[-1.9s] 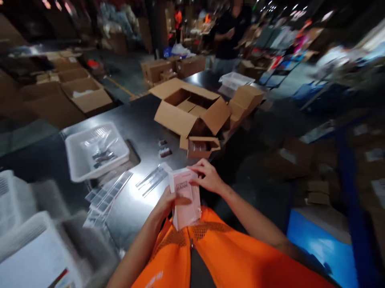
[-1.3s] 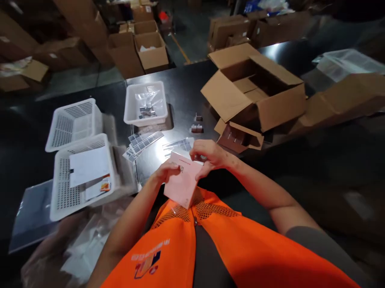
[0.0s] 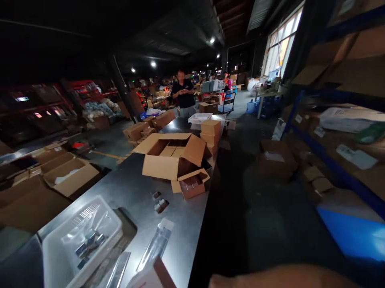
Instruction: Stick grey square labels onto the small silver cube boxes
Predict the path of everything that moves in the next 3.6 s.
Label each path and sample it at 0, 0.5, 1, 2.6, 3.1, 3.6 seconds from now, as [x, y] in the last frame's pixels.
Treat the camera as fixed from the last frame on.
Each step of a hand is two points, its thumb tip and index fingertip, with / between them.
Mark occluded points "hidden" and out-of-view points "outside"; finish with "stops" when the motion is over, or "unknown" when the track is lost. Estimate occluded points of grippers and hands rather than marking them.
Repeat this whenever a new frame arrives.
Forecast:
white power bank retail box: hidden outside outside [178, 242] [146, 236] [109, 230]

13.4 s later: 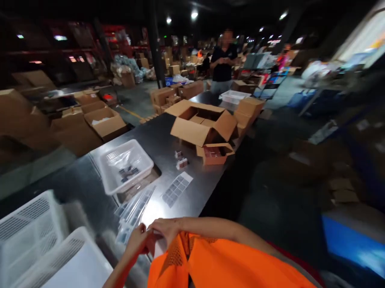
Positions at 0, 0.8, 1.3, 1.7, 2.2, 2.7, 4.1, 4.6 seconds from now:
white power bank retail box: [158, 244] [157, 215] [156, 199] [148, 203] [141, 207] [148, 209] [160, 229] [163, 225]
left hand: [153, 228]/[147, 233] [164, 226]/[158, 232] [163, 220]/[147, 201] [158, 213]/[135, 193] [156, 213]/[131, 198] [157, 221]/[140, 197] [176, 239]/[176, 206] [180, 235]/[169, 206]

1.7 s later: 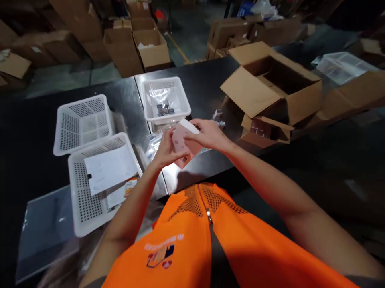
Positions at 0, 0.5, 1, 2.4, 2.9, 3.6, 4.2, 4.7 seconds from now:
white power bank retail box: [185, 142] [179, 142] [183, 148] [186, 168] [189, 167] [194, 164] [169, 157] [167, 127]
left hand: [192, 155]/[175, 127] [188, 155]/[173, 129] [186, 161]/[178, 134] [196, 182]/[206, 159] [200, 182]/[199, 155] [195, 180]/[195, 151] [186, 167]/[195, 146] [186, 150]/[194, 140]
right hand: [184, 137]/[186, 128] [176, 143]/[174, 130] [181, 140]/[180, 135] [211, 172]/[206, 159] [204, 171]/[205, 157] [210, 173]/[208, 178] [197, 162]/[194, 159] [187, 141]/[181, 142]

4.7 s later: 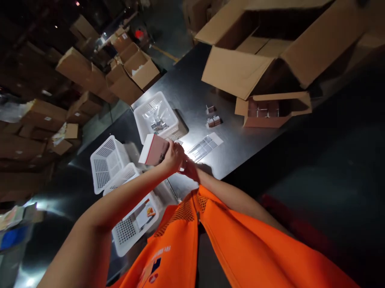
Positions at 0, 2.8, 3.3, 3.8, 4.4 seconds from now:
white power bank retail box: [155, 150] [138, 160] stops
white power bank: hidden [182, 165] [181, 157] [183, 155] [182, 161]
left hand: [177, 166]/[183, 154] [174, 172]/[176, 173] [186, 156]/[172, 149] [185, 156]/[181, 151] [168, 160]/[165, 153]
right hand: [177, 157]/[174, 159] [179, 171]/[182, 158] unknown

